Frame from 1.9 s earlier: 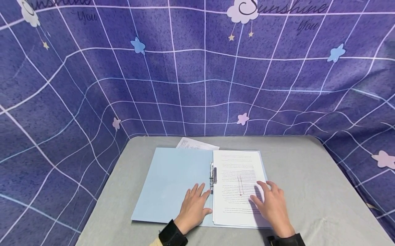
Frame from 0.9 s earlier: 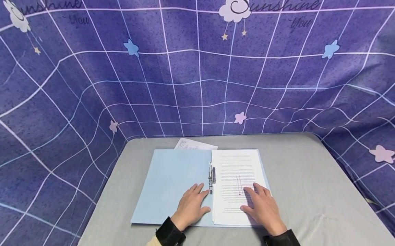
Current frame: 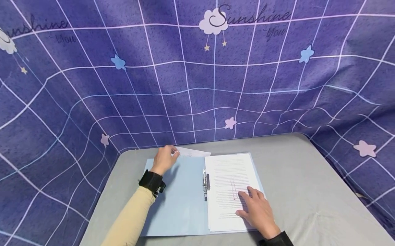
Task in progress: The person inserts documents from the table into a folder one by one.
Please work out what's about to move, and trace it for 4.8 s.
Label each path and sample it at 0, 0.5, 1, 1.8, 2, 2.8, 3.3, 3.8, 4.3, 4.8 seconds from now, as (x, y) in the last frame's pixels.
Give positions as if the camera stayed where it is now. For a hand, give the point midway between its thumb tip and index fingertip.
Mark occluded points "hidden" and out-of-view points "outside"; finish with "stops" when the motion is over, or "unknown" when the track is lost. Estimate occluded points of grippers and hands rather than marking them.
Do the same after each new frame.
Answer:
white sheet with technical drawing: (190, 153) (190, 153) (190, 153) (189, 153) (189, 153) (188, 151) (182, 147) (187, 139) (193, 140) (201, 154)
left hand: (174, 151) (171, 151) (175, 152) (168, 150) (167, 150) (173, 143) (179, 131) (175, 120) (172, 114) (173, 120)

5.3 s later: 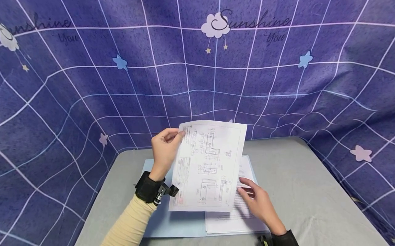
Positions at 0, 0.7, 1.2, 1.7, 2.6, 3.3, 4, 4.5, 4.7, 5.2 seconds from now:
white sheet with technical drawing: (207, 166) (211, 173) (213, 174) (221, 177) (250, 183) (251, 186) (236, 187) (231, 188) stops
left hand: (179, 132) (184, 140) (184, 141) (188, 148) (197, 199) (197, 203) stops
right hand: (235, 184) (231, 185) (232, 188) (242, 186) (271, 190) (272, 193) (257, 190) (251, 191) stops

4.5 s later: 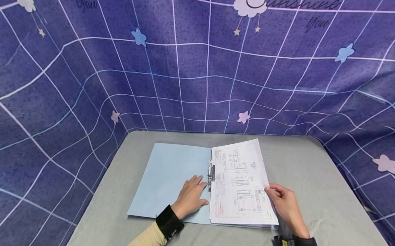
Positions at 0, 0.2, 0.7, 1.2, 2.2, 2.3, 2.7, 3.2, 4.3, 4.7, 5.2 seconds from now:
right hand: (262, 187) (261, 187) (260, 189) (258, 191) (259, 190) (260, 189) (257, 185) (239, 196) stops

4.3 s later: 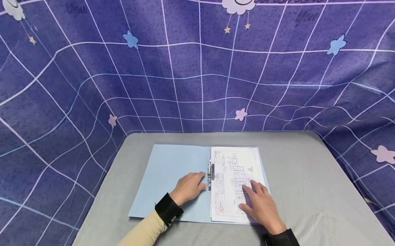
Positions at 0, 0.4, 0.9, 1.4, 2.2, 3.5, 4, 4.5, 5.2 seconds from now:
left hand: (202, 180) (206, 163) (207, 164) (208, 162) (208, 172) (208, 190) stops

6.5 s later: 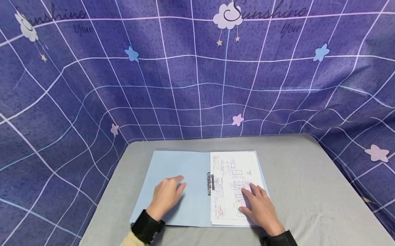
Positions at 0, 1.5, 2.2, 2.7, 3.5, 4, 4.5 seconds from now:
light blue folder with metal clip: (205, 188) (204, 187) (206, 185) (217, 185) (232, 180) (235, 182) (237, 185)
left hand: (180, 181) (145, 171) (155, 156) (197, 157) (229, 172) (231, 181) (232, 186)

